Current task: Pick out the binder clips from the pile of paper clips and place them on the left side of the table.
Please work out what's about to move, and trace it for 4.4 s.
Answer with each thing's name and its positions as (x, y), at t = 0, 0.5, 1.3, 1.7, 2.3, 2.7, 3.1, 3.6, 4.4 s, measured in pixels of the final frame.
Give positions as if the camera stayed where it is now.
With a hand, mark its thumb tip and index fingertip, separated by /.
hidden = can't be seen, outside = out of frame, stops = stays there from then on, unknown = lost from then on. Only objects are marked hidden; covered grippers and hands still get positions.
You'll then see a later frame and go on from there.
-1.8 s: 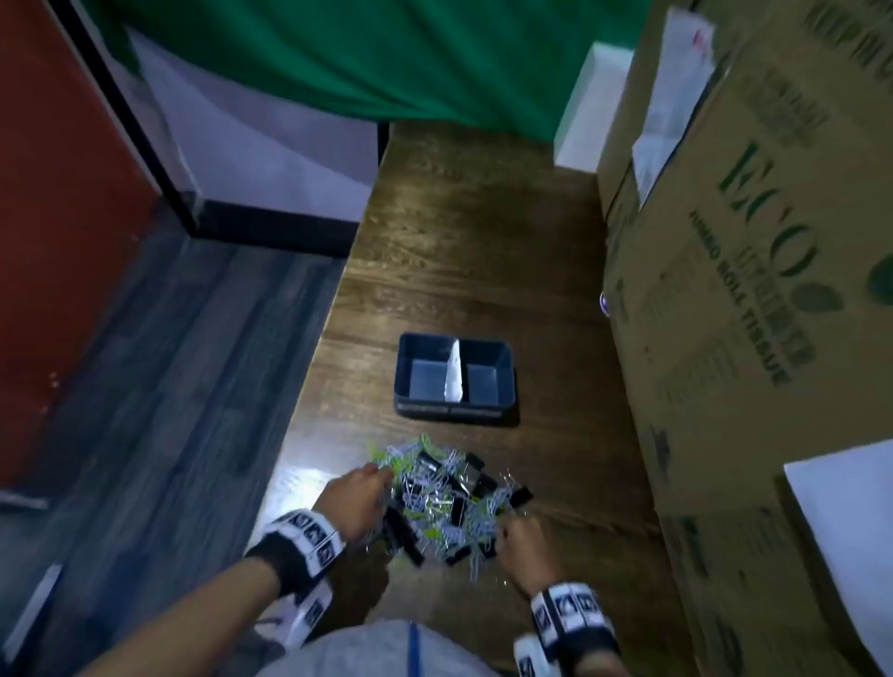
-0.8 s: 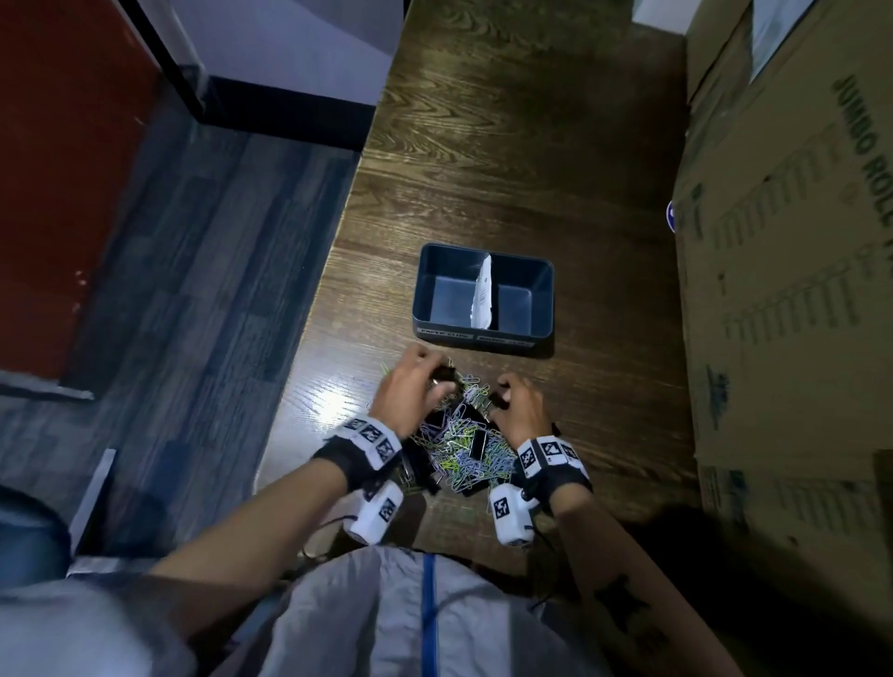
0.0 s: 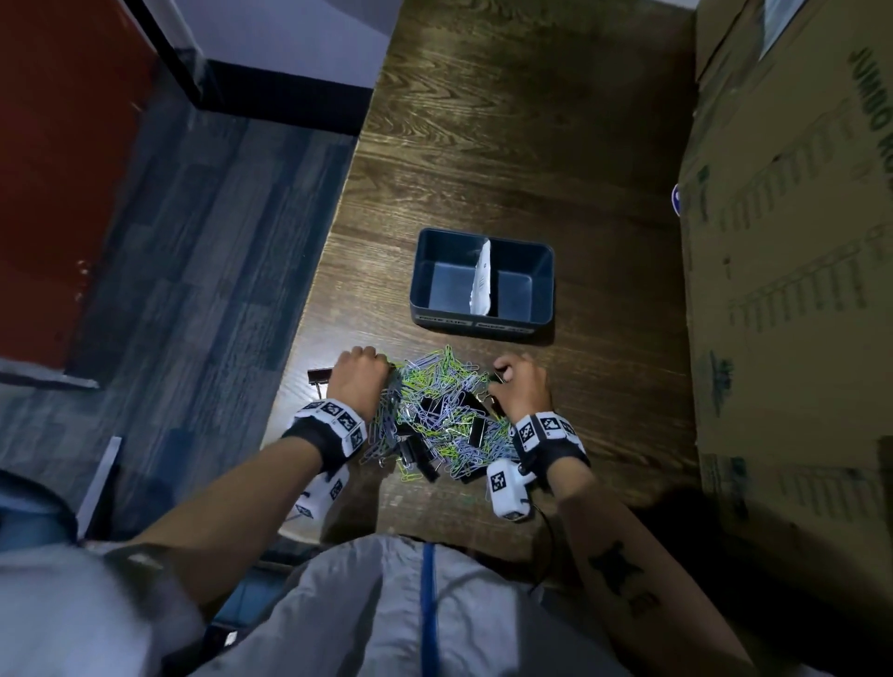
large black binder clip: hidden hidden (430, 386) (336, 429) (321, 433) stops
large black binder clip: hidden hidden hidden hidden hidden (442, 442) (373, 361) (341, 348) (341, 348)
small black binder clip: (500, 374) (589, 379) (621, 424) stops
black binder clip: hidden (547, 421) (541, 416) (570, 409) (603, 423) stops
small shiny binder clip: hidden hidden hidden (556, 459) (554, 458) (550, 453) (608, 437) stops
left hand: (374, 380)/(378, 371) (466, 433)/(482, 398) (440, 401)/(441, 372) (335, 448)/(326, 425) (429, 469)/(428, 437) (436, 444)/(435, 435) (360, 352)/(371, 346) (384, 414)/(383, 397) (430, 449)/(428, 434)
right hand: (489, 389)/(491, 369) (581, 381)/(587, 368) (535, 435)/(533, 410) (561, 420)/(570, 402) (547, 482)/(537, 436) (535, 466)/(540, 442) (595, 452)/(600, 435) (545, 477)/(542, 447) (529, 461)/(537, 457)

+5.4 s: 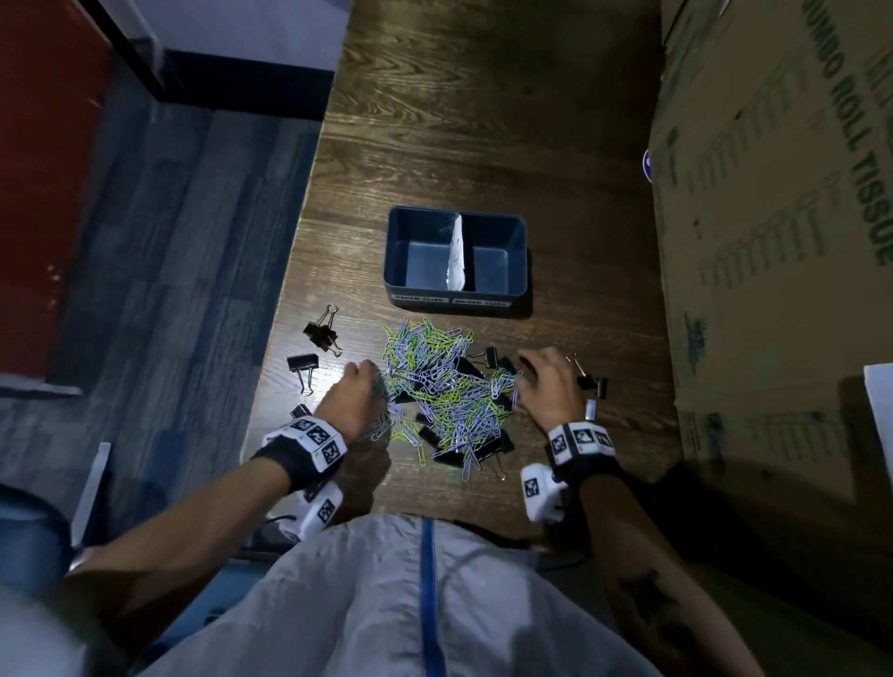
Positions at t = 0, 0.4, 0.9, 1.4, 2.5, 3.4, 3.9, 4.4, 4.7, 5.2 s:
large black binder clip: (469, 368) (468, 369) (470, 370) (442, 359) (334, 378) stops
black binder clip: hidden hidden hidden hidden hidden (429, 389) (423, 379) (343, 333) (349, 339) (345, 339)
small black binder clip: (491, 357) (489, 366) (491, 378) (501, 366) hidden (580, 398) stops
small black binder clip: hidden hidden hidden hidden hidden (492, 389) (524, 367) (602, 383) (610, 381) (593, 392)
left hand: (383, 404)/(373, 376) (445, 391)/(461, 357) (454, 379)/(461, 353) (458, 371)/(444, 360) (403, 413)/(402, 388) (429, 402)/(422, 383) (421, 373)/(419, 379) (337, 327)/(334, 327) (349, 350)/(343, 337) (432, 409)/(430, 384)
right hand: (519, 379)/(520, 349) (486, 390)/(484, 358) (482, 389)/(488, 373) (494, 373)/(496, 359) (534, 415)/(516, 368) (473, 401)/(484, 382) (518, 375)/(519, 359) (595, 392)/(592, 379) (600, 388)/(604, 374) (497, 466)/(508, 424)

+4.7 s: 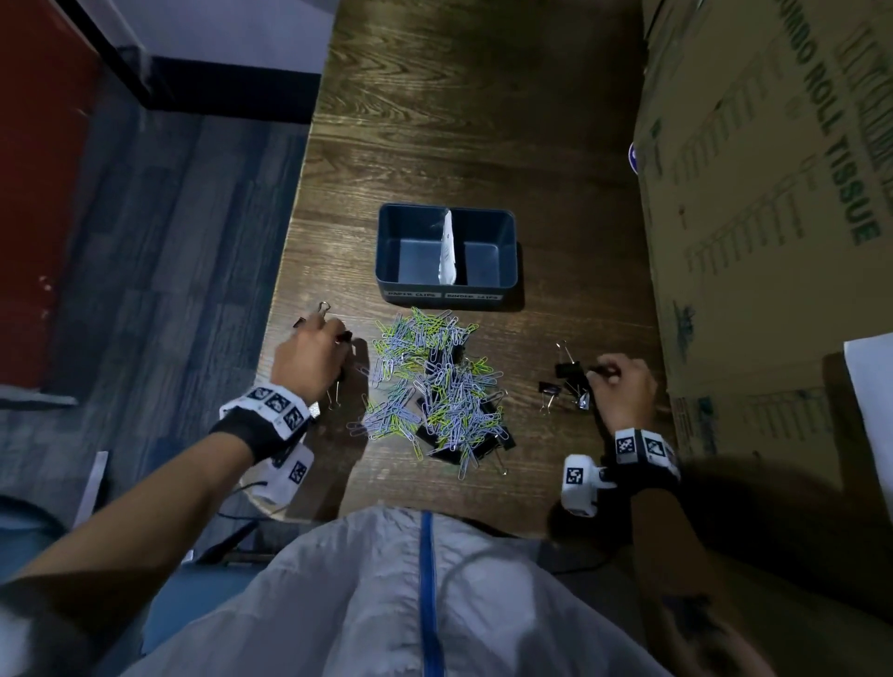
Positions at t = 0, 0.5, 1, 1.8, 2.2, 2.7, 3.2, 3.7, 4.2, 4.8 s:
large black binder clip: hidden hidden (491, 449) (442, 377) (340, 364) (349, 390) stops
large black binder clip: hidden hidden hidden (433, 453) (433, 453) (433, 453) (452, 441) (447, 444) (449, 452) (421, 402)
small black binder clip: (603, 370) (586, 381) (586, 381) (586, 381) hidden hidden hidden hidden hidden hidden
small black binder clip: (505, 440) (505, 438) (518, 429) (550, 422) (577, 376) (572, 375) (572, 375) hidden hidden hidden
small black binder clip: hidden hidden hidden hidden (456, 354) (456, 354) (478, 369) (505, 354) (557, 357) hidden
left hand: (344, 346)/(338, 334) (427, 402)/(425, 378) (460, 469)/(480, 445) (437, 384)/(436, 379) (337, 373)/(342, 358) (404, 443)/(412, 417) (422, 463)/(448, 446) (436, 437)/(439, 430) (429, 481)/(453, 466) (418, 402)/(424, 387)
right hand: (592, 377)/(596, 364) (493, 457)/(504, 416) (505, 442)/(516, 433) (528, 442)/(535, 424) (568, 392)/(565, 374) (484, 375)/(472, 355) (477, 384)/(472, 371) (498, 364)/(502, 354) (555, 364)/(554, 351) (529, 404)/(521, 398)

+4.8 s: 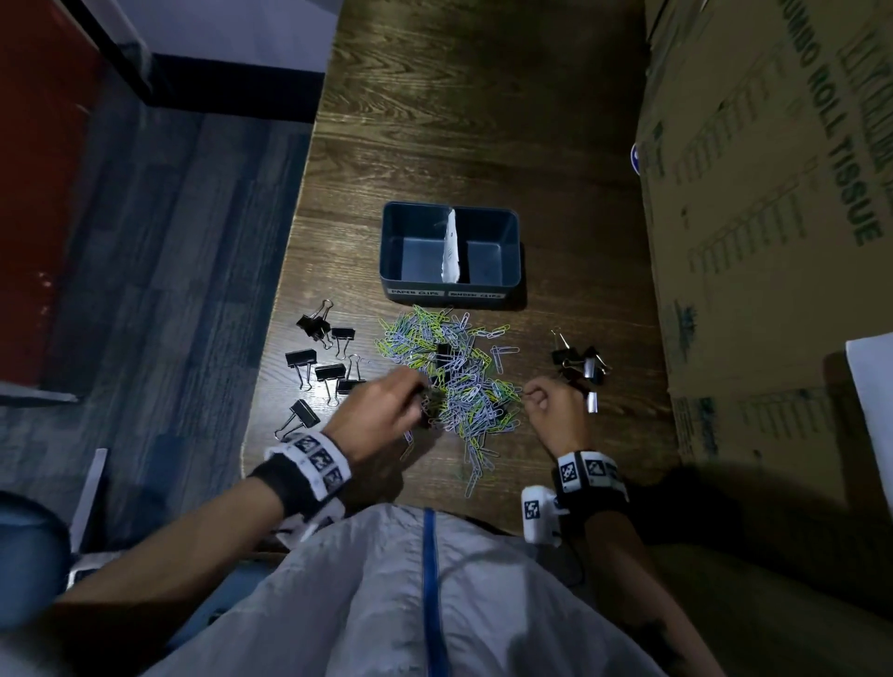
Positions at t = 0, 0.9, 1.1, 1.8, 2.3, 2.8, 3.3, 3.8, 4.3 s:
large black binder clip: (424, 399) (321, 362) stops
black binder clip: hidden (433, 414) (444, 404) (408, 391) (347, 376) stops
black binder clip: hidden hidden hidden (443, 354) (443, 354) (452, 355) (444, 366) (399, 368) (330, 368)
small black binder clip: hidden (493, 407) (494, 412) (523, 398) (590, 363) hidden hidden hidden hidden
left hand: (421, 400)/(428, 385) (432, 434)/(426, 405) (444, 430)/(443, 400) (412, 412)/(422, 383) (324, 411)/(342, 385) (425, 369)/(458, 338) (423, 382)/(438, 357) (394, 381)/(407, 360) (325, 384)/(328, 359)
right hand: (531, 402)/(524, 397) (490, 428)/(483, 400) (487, 425)/(487, 408) (514, 406)/(512, 396) (586, 375)/(581, 362) (460, 404)/(448, 375) (482, 385)/(482, 378) (486, 394)/(478, 373) (469, 394)/(484, 374)

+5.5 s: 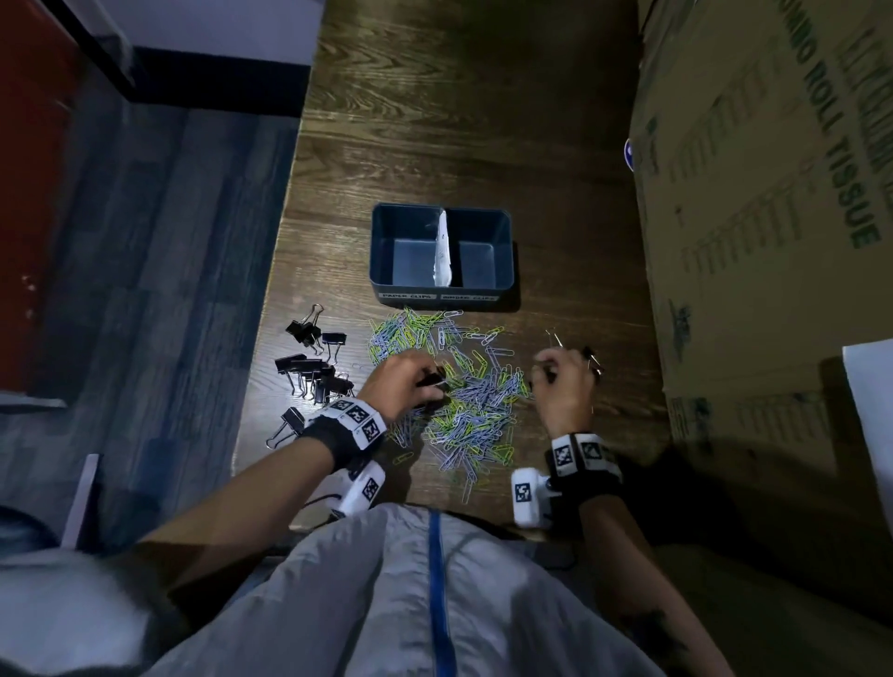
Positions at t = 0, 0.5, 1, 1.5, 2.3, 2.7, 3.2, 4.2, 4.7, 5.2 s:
pile of colored paper clips: (453, 391) (453, 391) (453, 391) (453, 391) (453, 391) (453, 391) (490, 387) (481, 394) (466, 400) (444, 412)
black binder clip: (433, 377) (358, 349) (330, 309) stops
small black binder clip: hidden hidden hidden (438, 419) (433, 419) (446, 413) (580, 364) hidden hidden hidden
left hand: (440, 396)/(437, 380) (367, 359)/(366, 345) (333, 321)/(331, 306) (414, 433)/(426, 417) (390, 413)/(399, 395) (423, 373)/(420, 330) (469, 374)/(479, 325) (473, 361)/(473, 320) (441, 368)/(429, 329) (440, 396)/(423, 356)
right hand: (538, 373)/(534, 361) (455, 417)/(458, 411) (450, 427)/(423, 406) (449, 427)/(453, 423) (441, 427)/(429, 407) (440, 425)/(436, 408) (571, 375)/(576, 361) (483, 402)/(482, 375) (456, 350)/(480, 323) (457, 403)/(464, 364)

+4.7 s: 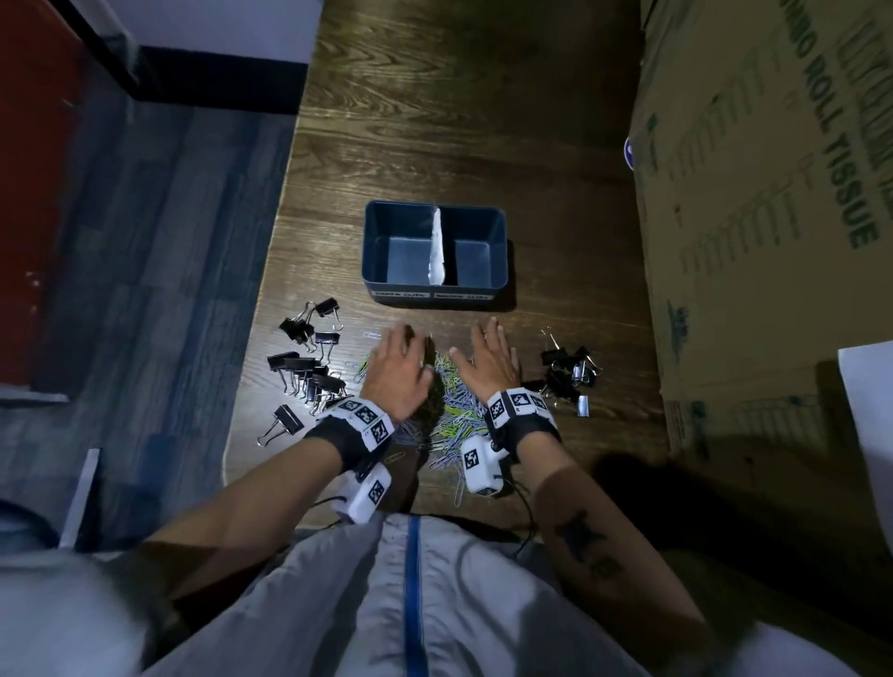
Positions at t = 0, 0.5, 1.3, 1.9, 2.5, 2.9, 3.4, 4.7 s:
pile of colored paper clips: (444, 399) (433, 403) (426, 416) (431, 417) (437, 411) (432, 409) (435, 399) (421, 401)
left hand: (433, 367)/(422, 328) (432, 395)/(415, 355) (422, 455)/(414, 405) (379, 458)/(398, 412) (421, 478)/(423, 465) (423, 482)/(429, 483) (431, 461)/(438, 414) (414, 498)/(433, 468)
right hand: (450, 350)/(474, 322) (450, 402)/(457, 363) (462, 426)/(475, 392) (451, 483)/(480, 438) (475, 435)/(499, 402) (481, 468)/(492, 456) (459, 448)/(478, 432) (437, 408)/(442, 336)

